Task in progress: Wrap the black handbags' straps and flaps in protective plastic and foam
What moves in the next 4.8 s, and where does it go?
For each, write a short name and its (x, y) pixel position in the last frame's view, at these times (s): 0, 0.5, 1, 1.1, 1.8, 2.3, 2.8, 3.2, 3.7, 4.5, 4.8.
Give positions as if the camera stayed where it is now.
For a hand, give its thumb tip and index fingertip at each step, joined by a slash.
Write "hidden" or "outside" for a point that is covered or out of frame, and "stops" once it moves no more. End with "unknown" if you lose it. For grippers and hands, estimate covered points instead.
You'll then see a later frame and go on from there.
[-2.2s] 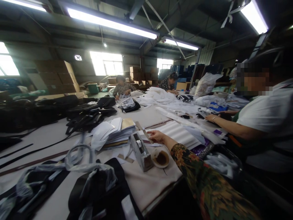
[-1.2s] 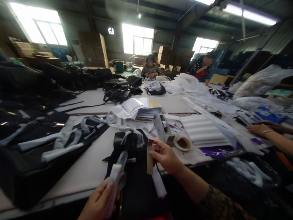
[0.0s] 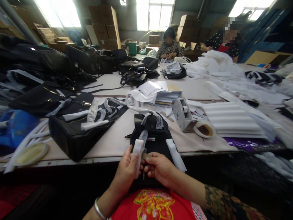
brown paper strip: (146, 157) (137, 161) (128, 153) (128, 153) hidden hidden (144, 163) hidden hidden hidden hidden
bag strap wrapped in white foam: (137, 156) (137, 155) (135, 154) (136, 154) (138, 155) (137, 157) (136, 157) (134, 158) (134, 162) stops
left hand: (139, 153)/(133, 146) (138, 158)/(128, 143) (136, 156)/(132, 152) (137, 157)/(134, 158) (140, 159)/(136, 163) (139, 160)/(141, 159) (137, 157)/(139, 155) (140, 159)/(142, 161) (140, 161)/(141, 161) (141, 156)/(142, 155) (141, 157)/(142, 161)
right hand: (145, 159)/(147, 159) (138, 159)/(137, 160) (141, 155)/(142, 162) (142, 154)/(141, 161) (139, 158)/(138, 158) (137, 157)/(139, 160) (150, 169)/(141, 160) (138, 163)/(138, 164) (137, 160)/(137, 158) (138, 158)/(140, 156) (140, 157)/(140, 157)

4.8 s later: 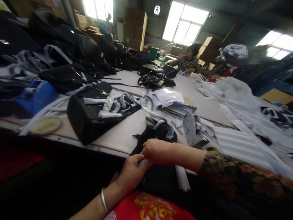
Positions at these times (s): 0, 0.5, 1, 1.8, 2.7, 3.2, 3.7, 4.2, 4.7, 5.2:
bag strap wrapped in white foam: (143, 162) (142, 160) (145, 161) (149, 159) (150, 158) (149, 161) (149, 161) (151, 157) (150, 158) (145, 155)
piece of clear tape: hidden hidden hidden (217, 132) (186, 151) (162, 166) (150, 162) (150, 158) (150, 161) (147, 155)
left hand: (153, 160)/(151, 164) (150, 162)/(150, 163) (149, 160)/(150, 161) (152, 159)/(148, 157) (152, 158)/(147, 155) (150, 161)/(150, 158) (148, 164)/(149, 160) (147, 164)/(150, 155) (147, 162)/(149, 156) (146, 158)/(145, 152)
right hand: (149, 159)/(150, 159) (150, 164)/(151, 164) (149, 166)/(149, 166) (222, 131)/(219, 133) unknown

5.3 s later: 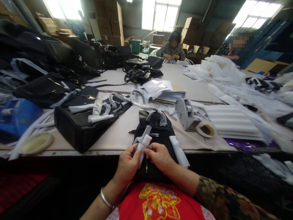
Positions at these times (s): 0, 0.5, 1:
left hand: (142, 149)/(142, 144) (143, 150)/(144, 152) (142, 146)/(137, 141)
right hand: (144, 149)/(146, 154) (145, 154)/(145, 158) (187, 152)/(181, 153)

